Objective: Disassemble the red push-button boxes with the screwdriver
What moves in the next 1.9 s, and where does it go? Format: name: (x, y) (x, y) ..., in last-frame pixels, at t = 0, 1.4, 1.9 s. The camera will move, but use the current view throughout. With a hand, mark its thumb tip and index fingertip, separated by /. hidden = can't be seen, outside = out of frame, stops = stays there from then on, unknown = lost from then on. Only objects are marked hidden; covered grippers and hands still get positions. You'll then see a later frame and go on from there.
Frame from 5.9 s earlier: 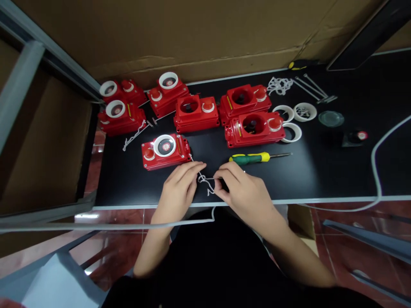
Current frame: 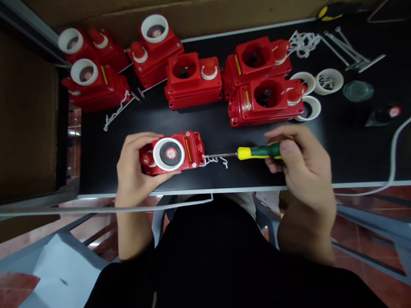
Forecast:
right hand: (282, 142)/(268, 138) (259, 159)/(266, 153) (259, 158)/(266, 154)

